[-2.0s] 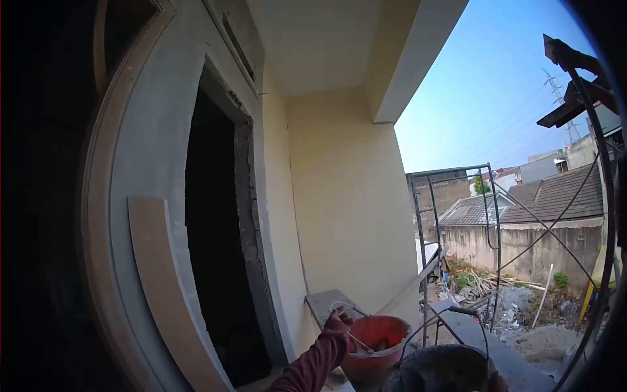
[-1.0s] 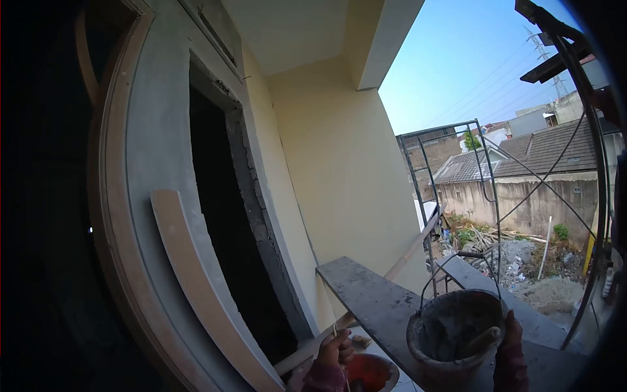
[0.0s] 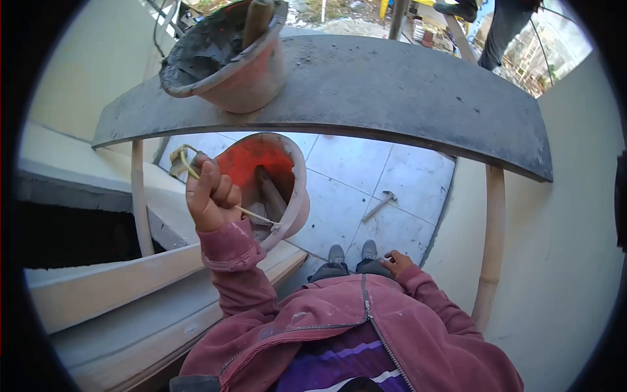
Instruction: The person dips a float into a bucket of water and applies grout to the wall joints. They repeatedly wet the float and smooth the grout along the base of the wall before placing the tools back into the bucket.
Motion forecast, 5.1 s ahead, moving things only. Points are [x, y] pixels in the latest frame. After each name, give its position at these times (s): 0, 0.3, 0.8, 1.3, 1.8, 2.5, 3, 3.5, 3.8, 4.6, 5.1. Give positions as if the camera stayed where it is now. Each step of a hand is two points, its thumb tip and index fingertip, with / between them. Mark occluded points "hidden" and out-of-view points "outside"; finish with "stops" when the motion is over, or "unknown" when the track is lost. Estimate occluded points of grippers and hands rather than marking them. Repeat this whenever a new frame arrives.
orange water bucket with yellow handle: [259, 190] [331, 212] [388, 220] [411, 221] stops
black rectangular float: [271, 194] [356, 217] [407, 226] [418, 224] [414, 230] [409, 228] [410, 228] [405, 219] [399, 211] [403, 215] [402, 215]
paintbrush with orange handle: hidden hidden [391, 208] [406, 213] [407, 221] [408, 219] [408, 219] [405, 214] [404, 211] [416, 221] [418, 218]
left hand: [207, 166]/[205, 160] [292, 197]/[293, 193] [406, 214]/[403, 217] [420, 219]/[415, 225] [403, 217]/[401, 225] [399, 232]/[402, 220] [400, 218]/[403, 214] [400, 215]/[407, 212] [396, 209]/[401, 204] [400, 217]/[404, 209] [401, 218]/[405, 211]
right hand: [382, 262]/[388, 256] [379, 295]/[386, 285] [395, 293]/[400, 293] [409, 257]/[419, 253] [417, 258]/[420, 256] [409, 228]/[418, 229] [410, 230]/[417, 230] [410, 225]/[411, 219] [406, 216]/[409, 212] [417, 220]/[419, 219] [419, 217]/[419, 216]

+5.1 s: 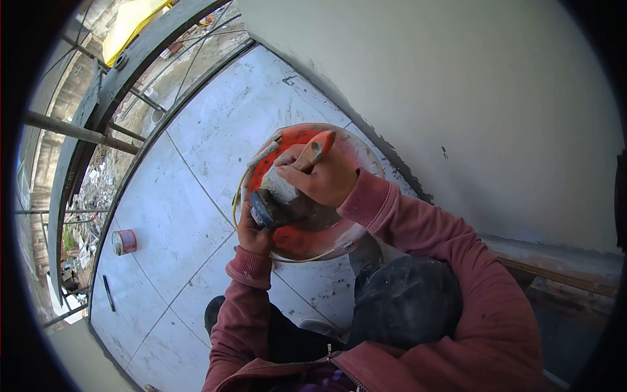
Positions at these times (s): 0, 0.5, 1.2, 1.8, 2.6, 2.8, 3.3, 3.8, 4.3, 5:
black rectangular float: [271, 210] [263, 211] [295, 197] [306, 217] [313, 193] [330, 204] [299, 206] [323, 208] [366, 227] [341, 216]
paintbrush with orange handle: [298, 169] [302, 170] [329, 164] stops
left hand: [277, 218]/[263, 196] [275, 217]/[257, 197] [291, 204]/[277, 189] [305, 183]/[299, 181] [299, 195]/[290, 184] [316, 211]/[309, 198] [286, 219]/[280, 205] [308, 223]/[303, 209] [353, 248]/[354, 224] [321, 223]/[312, 206]
right hand: [287, 173]/[286, 168] [294, 171]/[295, 168] [335, 154]/[336, 126] [392, 165]/[396, 133] [380, 248]/[370, 243] [381, 245]/[365, 231] [425, 236]/[433, 222] [403, 272]/[404, 273] [395, 237]/[389, 223] [386, 243]/[380, 228]

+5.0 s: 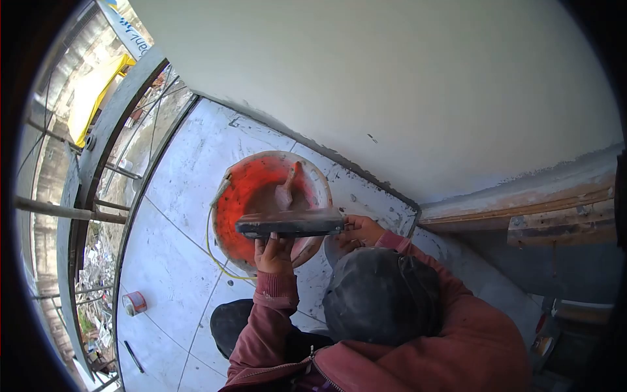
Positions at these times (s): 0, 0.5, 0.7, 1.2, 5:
orange water bucket with yellow handle: [271, 210] [270, 211] [254, 207] [205, 209] [215, 223]
black rectangular float: [290, 224] [175, 260] [155, 281] [161, 287] hidden
left hand: [274, 235]/[264, 223] [166, 285]/[164, 270] [152, 306]/[150, 294] [157, 314]/[153, 301] unknown
right hand: [340, 236]/[335, 225] [305, 214]/[305, 213] [286, 208]/[287, 207] [226, 211]/[230, 212] unknown

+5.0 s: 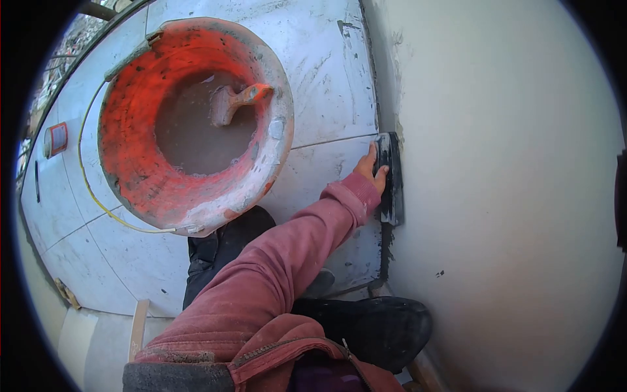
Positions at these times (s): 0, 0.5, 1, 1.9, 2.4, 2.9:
black rectangular float: hidden hidden [381, 226] [393, 202] [394, 205] [390, 177]

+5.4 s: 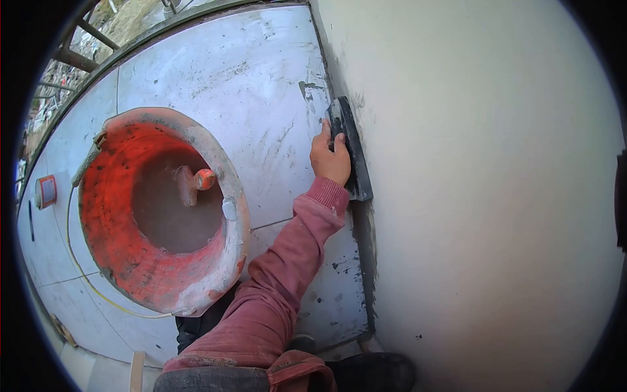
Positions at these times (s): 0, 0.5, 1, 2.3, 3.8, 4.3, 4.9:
black rectangular float: hidden hidden [363, 219] [375, 311] [374, 343] [365, 199] [206, 342]

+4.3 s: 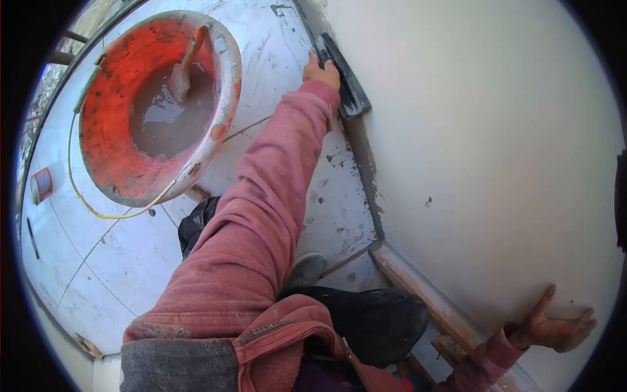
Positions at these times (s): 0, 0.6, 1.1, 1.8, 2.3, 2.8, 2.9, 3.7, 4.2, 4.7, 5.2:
black rectangular float: [342, 76] [199, 157] [145, 128] [90, 263] [158, 155] [106, 215] [101, 235] [144, 274] [354, 228] [351, 217] [382, 218]
left hand: [331, 67]/[313, 57] [193, 143]/[195, 96] [131, 139]/[143, 122] [80, 264]/[73, 234] [123, 159]/[125, 147] [93, 228]/[95, 204] [87, 245]/[88, 223] [131, 278]/[95, 250] [350, 221]/[335, 196] [351, 209]/[349, 183] [374, 208]/[360, 192]
right hand: [564, 283]/[591, 306] [557, 295]/[582, 307] [550, 301]/[575, 309] [556, 303]/[572, 309] [552, 306]/[572, 312] [551, 302]/[562, 307] [549, 302]/[560, 306] [550, 313]/[563, 329] outside [491, 372]/[499, 385] [493, 368]/[501, 381]

